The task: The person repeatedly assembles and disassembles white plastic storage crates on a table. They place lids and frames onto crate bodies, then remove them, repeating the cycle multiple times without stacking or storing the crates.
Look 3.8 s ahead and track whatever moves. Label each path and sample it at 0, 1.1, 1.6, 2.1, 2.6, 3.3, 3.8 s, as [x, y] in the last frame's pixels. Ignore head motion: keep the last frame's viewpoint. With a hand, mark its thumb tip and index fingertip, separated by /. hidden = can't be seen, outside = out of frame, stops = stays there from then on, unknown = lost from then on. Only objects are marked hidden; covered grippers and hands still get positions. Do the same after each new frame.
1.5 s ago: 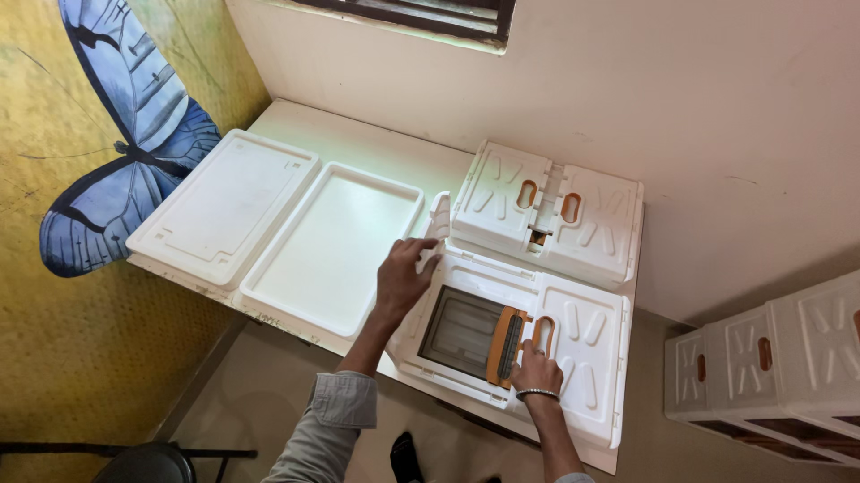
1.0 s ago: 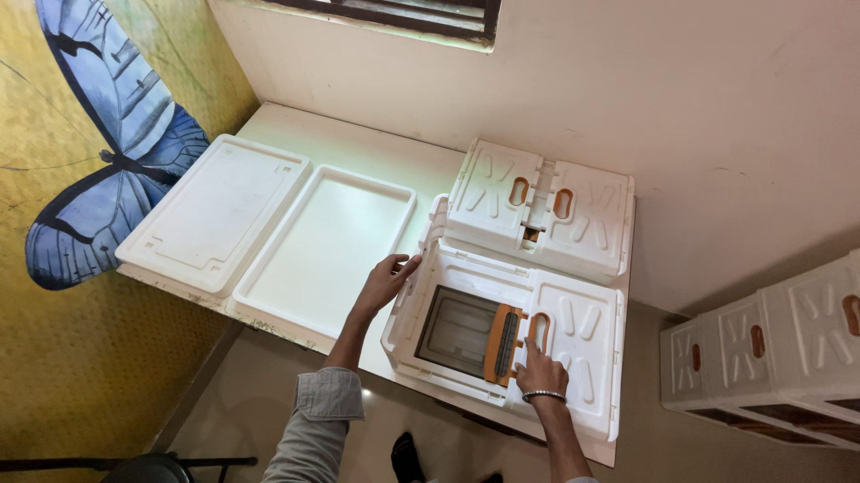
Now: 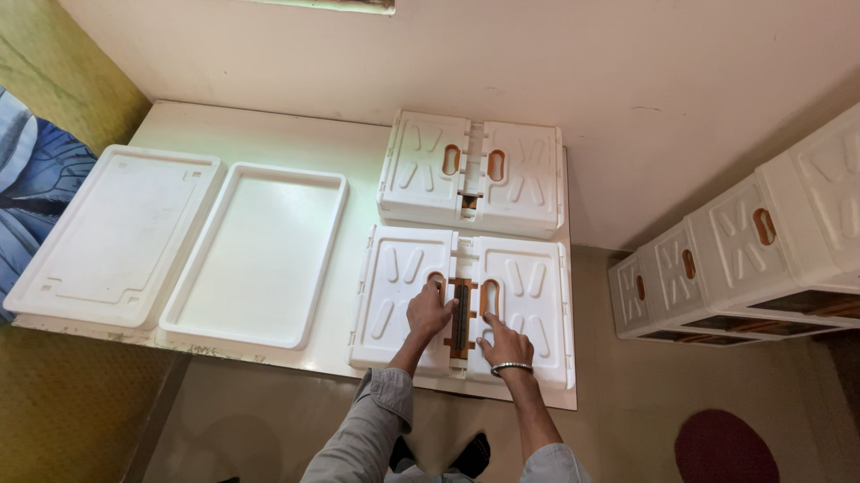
folded white plastic crate with orange handles: [464, 306] [466, 308] [470, 309] [473, 313] [472, 317] [472, 304] [474, 255]
left hand: [457, 302]/[437, 290] [408, 298]/[401, 283] [389, 309]/[367, 279] [392, 308]/[365, 280] [387, 312]/[362, 281] [377, 302]/[364, 278] [378, 254]/[363, 230]
right hand: [479, 342]/[486, 316] [484, 335]/[494, 311] [542, 329]/[570, 305] [546, 330]/[571, 304] [541, 333]/[564, 304] [555, 329]/[571, 303] [563, 281]/[575, 257]

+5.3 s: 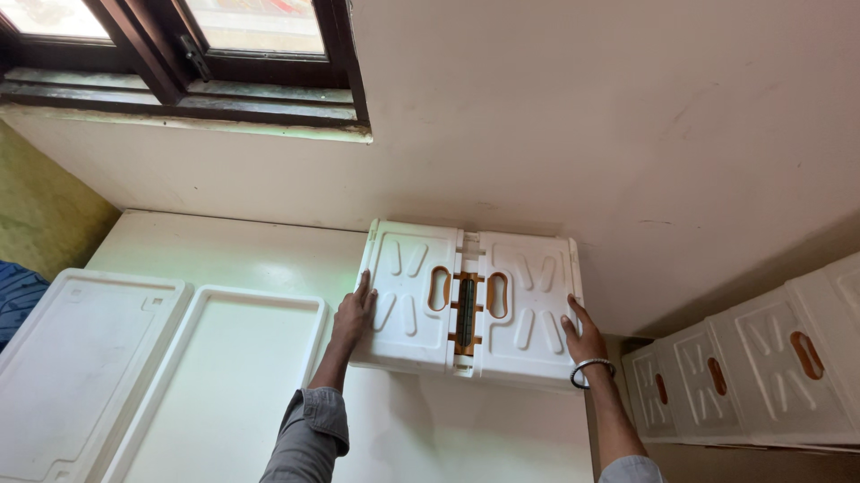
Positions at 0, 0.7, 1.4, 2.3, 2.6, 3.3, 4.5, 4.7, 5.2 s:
left hand: [375, 292]/[366, 269] [376, 275]/[367, 256] [377, 276]/[368, 257] [505, 407]/[501, 374] [579, 477]/[579, 437] outside outside outside outside
right hand: [562, 316]/[569, 295] [557, 301]/[565, 282] [559, 300]/[563, 283] [662, 474]/[659, 449] outside outside outside outside outside

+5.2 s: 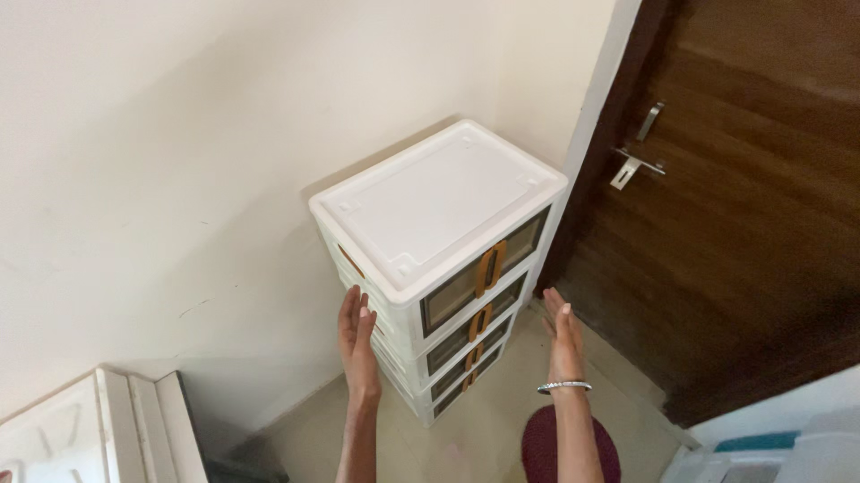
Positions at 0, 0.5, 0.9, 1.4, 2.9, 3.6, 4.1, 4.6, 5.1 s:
assembled white crate with tinted doors: [433, 275] [433, 275] [433, 275] [482, 252] stops
white rectangular crate lid: [438, 203] [438, 203] [438, 203] [450, 185] [437, 186] [439, 186] [440, 188] [439, 186] [432, 185]
left hand: [368, 311]/[350, 288] [405, 264]/[375, 250] [399, 234]/[366, 224] [369, 212]/[344, 210] [355, 200]/[338, 188] [355, 199]/[340, 190] [355, 202]/[340, 194] [356, 208]/[339, 194] [351, 215]/[334, 197]
right hand: [568, 303]/[552, 290] [608, 230]/[592, 226] [592, 184]/[592, 174] [552, 154]/[552, 146] [500, 125]/[492, 120] stops

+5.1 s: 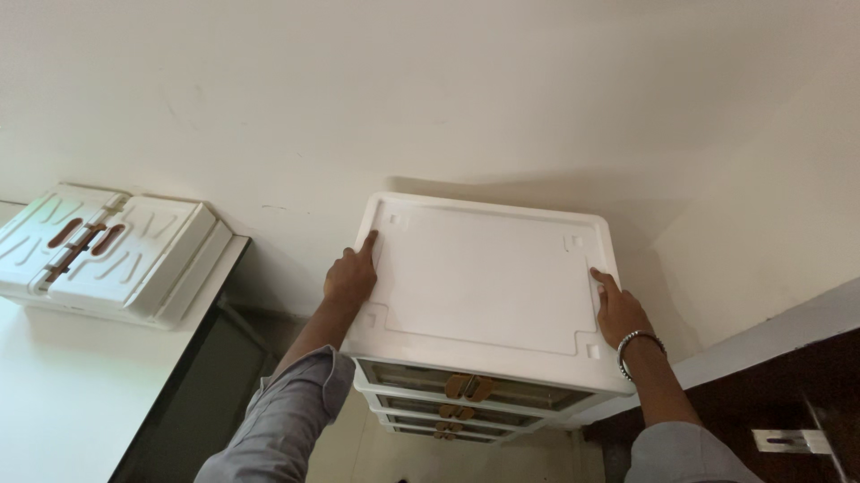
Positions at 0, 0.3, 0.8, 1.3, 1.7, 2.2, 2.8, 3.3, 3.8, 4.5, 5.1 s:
assembled white crate with tinted doors: [470, 381] [472, 386] [476, 412] outside outside outside outside outside outside outside outside
white rectangular crate lid: [484, 282] [485, 283] [486, 288] [438, 354] [336, 426] outside [75, 453] [46, 426] [18, 402] outside outside
left hand: [366, 259]/[370, 231] [359, 263]/[367, 228] [332, 263]/[345, 220] [269, 379]/[273, 328] outside/[141, 439] outside outside outside outside outside outside
right hand: [602, 289]/[596, 275] [608, 283]/[603, 268] [631, 282]/[623, 265] [576, 316]/[565, 296] [462, 346]/[455, 328] [288, 388]/[289, 369] [184, 353]/[185, 339] [145, 343]/[150, 327] [110, 357]/[124, 340] [92, 379]/[109, 358] [62, 383]/[84, 361]

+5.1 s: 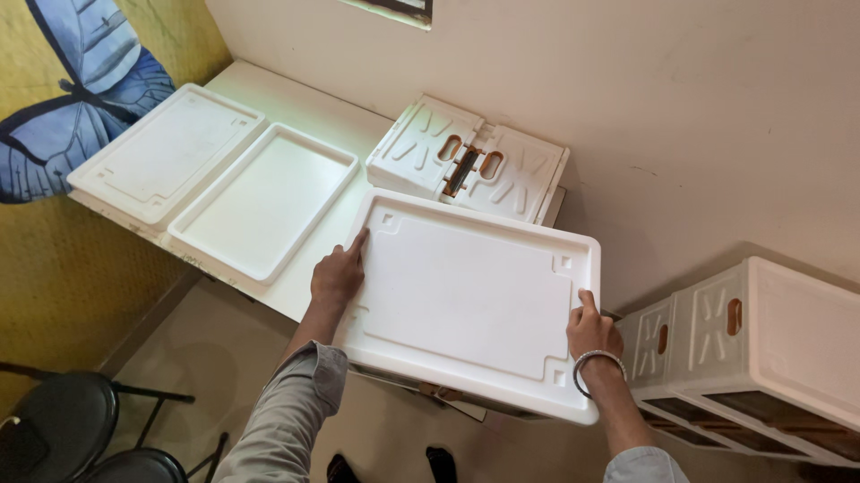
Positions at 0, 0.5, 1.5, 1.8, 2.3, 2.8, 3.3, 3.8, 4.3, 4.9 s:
assembled white crate with tinted doors: [450, 394] [404, 377] [396, 363] [395, 362] [385, 356] [374, 357] [366, 353] [378, 360] stops
white rectangular crate lid: [468, 298] [443, 288] [432, 273] [431, 272] [428, 275] [420, 274] [416, 271] [419, 277] [421, 277] [418, 266]
left hand: [358, 254]/[365, 228] [342, 234]/[352, 208] [338, 217]/[349, 194] [338, 215]/[349, 191] [338, 216]/[348, 192] [333, 214]/[345, 192] [329, 212]/[341, 188] [332, 211]/[321, 207] [334, 213]/[323, 213] [325, 198]/[316, 192]
right hand: [579, 307]/[583, 291] [551, 310]/[557, 297] [536, 300]/[545, 286] [534, 302]/[542, 288] [530, 302]/[539, 290] [522, 311]/[532, 297] [524, 310]/[535, 293] [530, 306]/[543, 329] stops

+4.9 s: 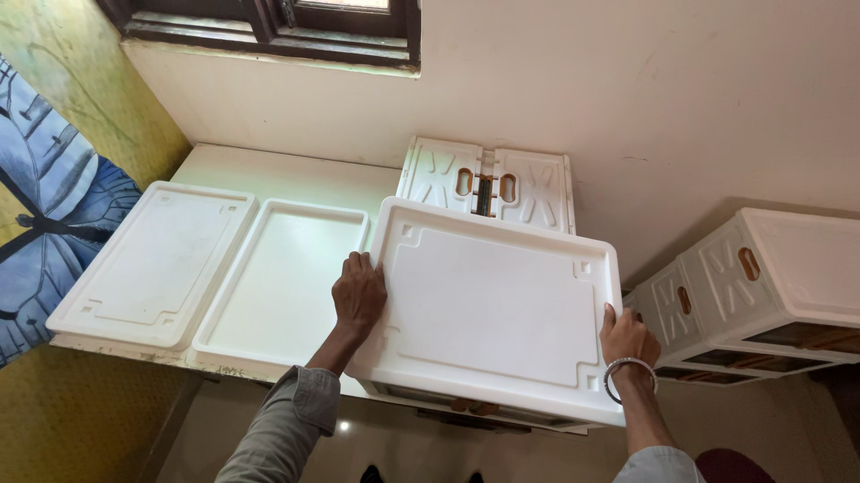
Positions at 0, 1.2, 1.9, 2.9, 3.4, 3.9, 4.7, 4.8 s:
left hand: [380, 266]/[368, 262] [384, 266]/[373, 237] [385, 263]/[373, 237] [380, 276]/[365, 259] [381, 276]/[365, 261] [377, 275]/[362, 260] [382, 276]/[366, 267] [380, 280]/[366, 265]
right hand: [609, 307]/[618, 328] [601, 308]/[615, 321] [606, 337]/[621, 342] [607, 343]/[630, 353] [609, 344]/[619, 363] [617, 342]/[626, 355] [613, 342]/[632, 343] [610, 345]/[628, 350]

